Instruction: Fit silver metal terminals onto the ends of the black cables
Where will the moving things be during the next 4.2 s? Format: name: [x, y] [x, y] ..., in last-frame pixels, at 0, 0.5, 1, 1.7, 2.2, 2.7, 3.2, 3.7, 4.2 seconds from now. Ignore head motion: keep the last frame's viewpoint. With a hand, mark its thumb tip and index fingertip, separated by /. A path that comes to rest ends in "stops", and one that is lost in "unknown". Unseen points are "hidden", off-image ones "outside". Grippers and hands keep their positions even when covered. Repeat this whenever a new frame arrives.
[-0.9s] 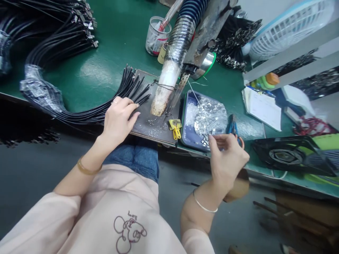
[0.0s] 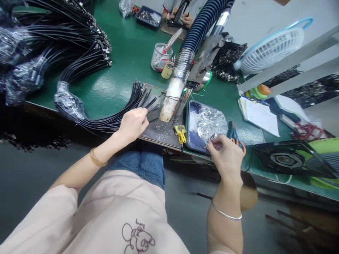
black cable: [104, 135] [110, 140] [119, 140] [118, 138] [116, 140] [118, 141] [119, 141] [120, 138] [121, 137]
silver metal terminal: hidden [181, 146] [172, 137] [173, 146] [168, 140] [172, 140] [171, 136] [172, 131] [173, 129]
left hand: [143, 117]/[145, 119] [170, 145]/[163, 144] [171, 139]/[168, 143] [171, 146]/[171, 151] [171, 142]/[166, 146] [171, 143]/[167, 145] [171, 139]/[169, 143] [171, 134]/[171, 137] [172, 131]/[171, 132]
right hand: [209, 142]/[211, 145] [186, 146]/[188, 150] [173, 139]/[172, 140] [175, 147]/[174, 149] [171, 142]/[169, 143] [177, 145]/[177, 144] [174, 143]/[174, 144] [174, 137]/[173, 138] [175, 132]/[172, 134]

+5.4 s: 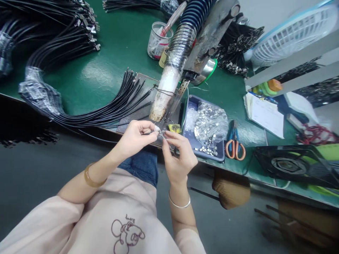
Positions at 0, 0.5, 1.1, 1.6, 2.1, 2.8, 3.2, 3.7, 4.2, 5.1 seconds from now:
black cable: [100, 139] [100, 138] [100, 139] [101, 138] [101, 139] [92, 144] [79, 143] [85, 141] [99, 140] [100, 139]
yellow clip tool: [174, 128] [174, 128] [174, 128] [174, 128] [174, 128] [170, 132] stops
silver metal terminal: [162, 132] [162, 130] [162, 132] [162, 132] [162, 136] [158, 178] [139, 142] [155, 141] [162, 133] [161, 133]
left hand: [159, 135]/[158, 138] [161, 133]/[160, 134] [160, 135]/[158, 137] [160, 134]/[158, 135] [158, 139]/[158, 142] [151, 176]/[152, 180] [141, 145]/[135, 143] [153, 146]/[148, 142] [158, 138]/[157, 138] [157, 136]/[159, 137]
right hand: [165, 139]/[164, 142] [166, 137]/[165, 140] [165, 137]/[165, 141] [165, 137]/[164, 140] [172, 147]/[170, 149] [166, 132]/[174, 144] [167, 137]/[173, 151] [167, 135]/[173, 146] [168, 140]/[167, 143] [164, 139]/[163, 144]

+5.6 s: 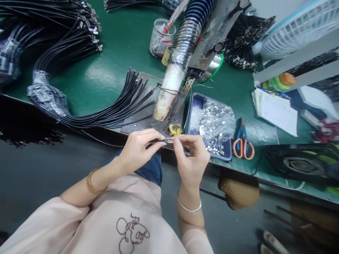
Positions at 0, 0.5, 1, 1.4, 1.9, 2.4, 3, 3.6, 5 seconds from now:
silver metal terminal: [169, 140] [163, 146] [166, 141] [165, 144] [172, 161] [165, 139] [167, 143] [166, 138] [164, 150]
left hand: [163, 141]/[163, 144] [162, 147]/[157, 157] [162, 145]/[165, 147] [158, 146]/[165, 145] [169, 159]/[164, 167] [161, 144]/[157, 145] [159, 146]/[158, 150] [164, 143]/[164, 146] [160, 152]/[157, 157]
right hand: [175, 139]/[175, 143] [169, 146]/[169, 150] [184, 151]/[181, 150] [169, 147]/[164, 151] [195, 130]/[196, 136] [177, 146]/[176, 146] [172, 143]/[167, 149] [176, 145]/[177, 147] [184, 151]/[182, 152]

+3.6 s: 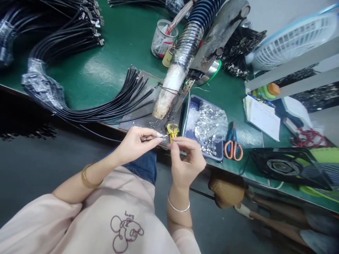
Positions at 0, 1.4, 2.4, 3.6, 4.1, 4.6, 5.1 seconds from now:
black cable: [102, 137] [102, 138] [93, 135] [104, 136] stops
silver metal terminal: [165, 136] [162, 148] hidden hidden hidden hidden hidden
silver metal terminal: hidden hidden hidden [161, 139] [172, 134] [163, 140] [163, 144]
left hand: [163, 141]/[162, 144] [157, 149]/[155, 154] [145, 186]/[143, 193] [166, 139]/[156, 149] [162, 142]/[156, 149] [162, 142]/[161, 146] [161, 143]/[155, 154]
right hand: [174, 143]/[174, 145] [181, 149]/[179, 150] [199, 142]/[201, 146] [164, 140]/[163, 140] [174, 138]/[172, 142] [165, 141]/[163, 142] [165, 144]/[163, 146]

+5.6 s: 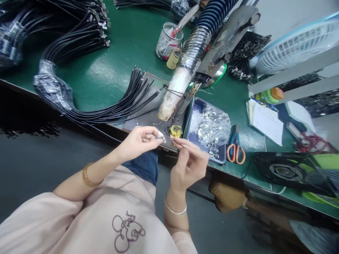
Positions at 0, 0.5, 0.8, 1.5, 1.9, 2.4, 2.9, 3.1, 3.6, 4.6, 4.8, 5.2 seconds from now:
silver metal terminal: [173, 138] [167, 138] [167, 135] [169, 130] [169, 130] [169, 130] [170, 133] [169, 132] [169, 130] [168, 139] stops
left hand: [166, 143]/[159, 142] [167, 139]/[161, 143] [165, 136]/[163, 141] [167, 132]/[167, 135] [166, 132]/[166, 136] [168, 133]/[167, 135] [166, 137]/[165, 139] [166, 135]/[167, 138] [166, 133]/[167, 136] [167, 141]/[163, 144] stops
right hand: [180, 148]/[179, 146] [169, 144]/[169, 146] [169, 141]/[167, 145] [170, 135]/[169, 137] [170, 136]/[170, 139] [170, 134]/[169, 137] [171, 138]/[171, 140] [171, 138]/[170, 140] [172, 136]/[171, 139] [170, 141]/[169, 145] [179, 145]/[179, 150] [174, 144]/[175, 143]

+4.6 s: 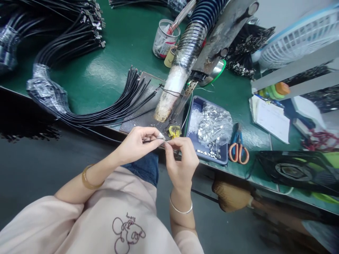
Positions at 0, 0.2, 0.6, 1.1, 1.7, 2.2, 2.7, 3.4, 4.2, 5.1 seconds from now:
silver metal terminal: [165, 141] [164, 141] [165, 140] [166, 131] [165, 131] [166, 131] [166, 132] [165, 132] [165, 134] hidden
left hand: [164, 143]/[160, 146] [163, 144]/[160, 148] [162, 142]/[159, 146] [164, 133]/[163, 137] [162, 134]/[164, 136] [162, 133]/[163, 136] [163, 134]/[163, 137] [161, 135]/[163, 137] [161, 137]/[161, 140] [151, 151]/[153, 156]
right hand: [167, 143]/[166, 148] [177, 147]/[177, 152] [171, 145]/[173, 145] [168, 138]/[167, 142] [167, 138]/[167, 143] [167, 136]/[167, 140] [168, 138]/[167, 143] [168, 139]/[168, 144] [167, 139]/[167, 145] [160, 147]/[158, 150]

